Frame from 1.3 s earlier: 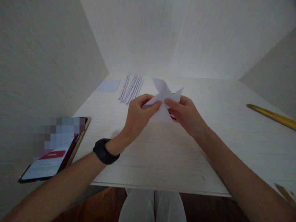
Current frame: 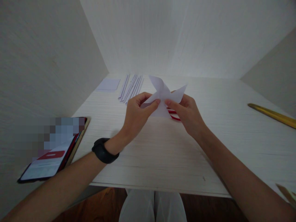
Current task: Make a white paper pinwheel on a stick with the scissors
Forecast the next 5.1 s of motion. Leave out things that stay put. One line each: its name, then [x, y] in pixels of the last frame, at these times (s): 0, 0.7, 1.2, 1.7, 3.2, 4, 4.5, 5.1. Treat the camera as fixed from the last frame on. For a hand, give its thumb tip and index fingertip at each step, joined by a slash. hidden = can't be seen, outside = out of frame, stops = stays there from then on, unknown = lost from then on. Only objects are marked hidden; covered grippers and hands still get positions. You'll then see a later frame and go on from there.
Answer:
white paper pinwheel: [163, 97] [161, 97] [163, 98] [163, 98] [164, 97] [163, 100] [162, 106] [158, 98]
left hand: [161, 100]/[158, 102] [159, 99]/[157, 100] [162, 100]/[160, 102] [162, 101]/[160, 103] [163, 101]/[161, 103] [163, 102]/[162, 104] [164, 106]/[163, 106] [157, 98]/[154, 103]
right hand: [164, 100]/[163, 100] [168, 97]/[167, 100] [164, 98]/[167, 102] [163, 102]/[165, 100] [164, 100]/[166, 97] [164, 101]/[162, 102] [162, 105]/[161, 104] [166, 106]/[179, 84]

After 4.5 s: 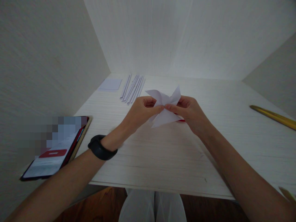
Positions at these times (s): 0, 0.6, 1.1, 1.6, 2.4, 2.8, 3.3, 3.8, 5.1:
white paper pinwheel: [164, 106] [161, 99] [160, 97] [164, 97] [163, 97] [163, 97] [163, 98] [162, 97] [166, 100]
left hand: [166, 107]/[165, 107] [160, 99]/[157, 103] [162, 97]/[158, 101] [165, 100]/[163, 102] [165, 101]/[160, 103] [166, 101]/[160, 102] [166, 102]/[161, 102] [165, 100]/[161, 102] [168, 102]/[164, 103]
right hand: [165, 105]/[163, 104] [169, 106]/[183, 84] [159, 112]/[161, 111] [172, 101]/[169, 104] [166, 103]/[170, 108] [166, 103]/[170, 108] [166, 103]/[169, 107] [167, 102]/[170, 107] [169, 101]/[166, 98]

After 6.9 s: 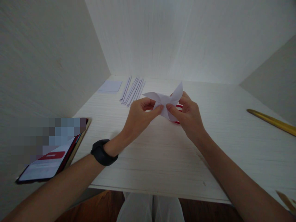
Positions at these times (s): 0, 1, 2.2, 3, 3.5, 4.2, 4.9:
white paper pinwheel: [165, 104] [164, 103] [164, 104] [162, 110] [170, 122] [132, 84] [147, 92]
left hand: [164, 107]/[163, 106] [163, 106]/[163, 107] [163, 106]/[161, 108] [158, 111]/[156, 113] [165, 124]/[167, 124] [132, 86]/[127, 95] [147, 93]/[143, 98]
right hand: [167, 105]/[167, 106] [166, 105]/[165, 105] [170, 103]/[167, 105] [182, 92]/[179, 93] [182, 101]/[178, 104] [156, 102]/[155, 105] [173, 97]/[173, 98]

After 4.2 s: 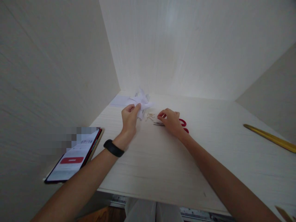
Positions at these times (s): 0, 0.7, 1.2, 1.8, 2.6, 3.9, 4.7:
white paper pinwheel: [141, 102] [152, 108] [162, 114] [163, 114] [164, 115] [166, 118] [165, 118]
small wooden toothpick pin: hidden hidden [172, 116] [165, 119] [163, 122] [164, 124] hidden
left hand: [140, 104]/[136, 111] [152, 109]/[149, 114] [160, 116]/[158, 118] [161, 116]/[159, 118] [161, 117]/[160, 118] [165, 120]/[164, 121] [164, 119]/[164, 121]
right hand: [160, 116]/[159, 118] [174, 112]/[174, 113] [174, 116]/[176, 116] [169, 122]/[169, 127] [162, 121]/[171, 118] [162, 126]/[165, 118] [162, 126]/[164, 120]

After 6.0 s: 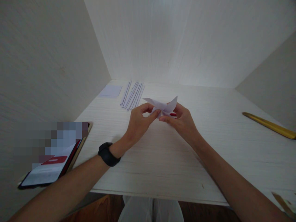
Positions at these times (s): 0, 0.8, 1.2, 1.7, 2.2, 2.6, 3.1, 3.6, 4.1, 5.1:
left hand: [161, 110]/[159, 113] [162, 111]/[160, 113] [162, 112]/[160, 113] [160, 110]/[161, 109] [163, 113]/[162, 111] [163, 110]/[163, 110] [163, 112]/[164, 110] [161, 112]/[159, 106] [157, 109]/[154, 101] [156, 104]/[152, 101]
right hand: [157, 117]/[161, 110] [157, 116]/[163, 111] [159, 115]/[165, 111] [160, 114]/[162, 108] [161, 112]/[165, 112] [162, 111]/[165, 111] [163, 110]/[165, 110] [168, 106]/[166, 109] [167, 108]/[167, 113] [169, 107]/[170, 112]

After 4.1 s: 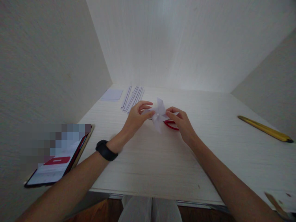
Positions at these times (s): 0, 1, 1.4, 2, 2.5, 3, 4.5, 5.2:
white paper pinwheel: [160, 114] [161, 113] [161, 112] [160, 113] [161, 112] [157, 123] [159, 127] [159, 127]
left hand: [156, 112]/[153, 105] [155, 108]/[151, 104] [160, 114]/[159, 111] [160, 114]/[158, 112] [160, 113]/[157, 110] [141, 101]/[143, 104] [143, 107]/[145, 111] [129, 99]/[134, 102]
right hand: [165, 112]/[165, 116] [167, 111]/[168, 115] [166, 110]/[168, 114] [164, 113]/[167, 117] [167, 111]/[168, 114] [163, 118]/[162, 120] [186, 107]/[186, 115] [185, 107]/[184, 115]

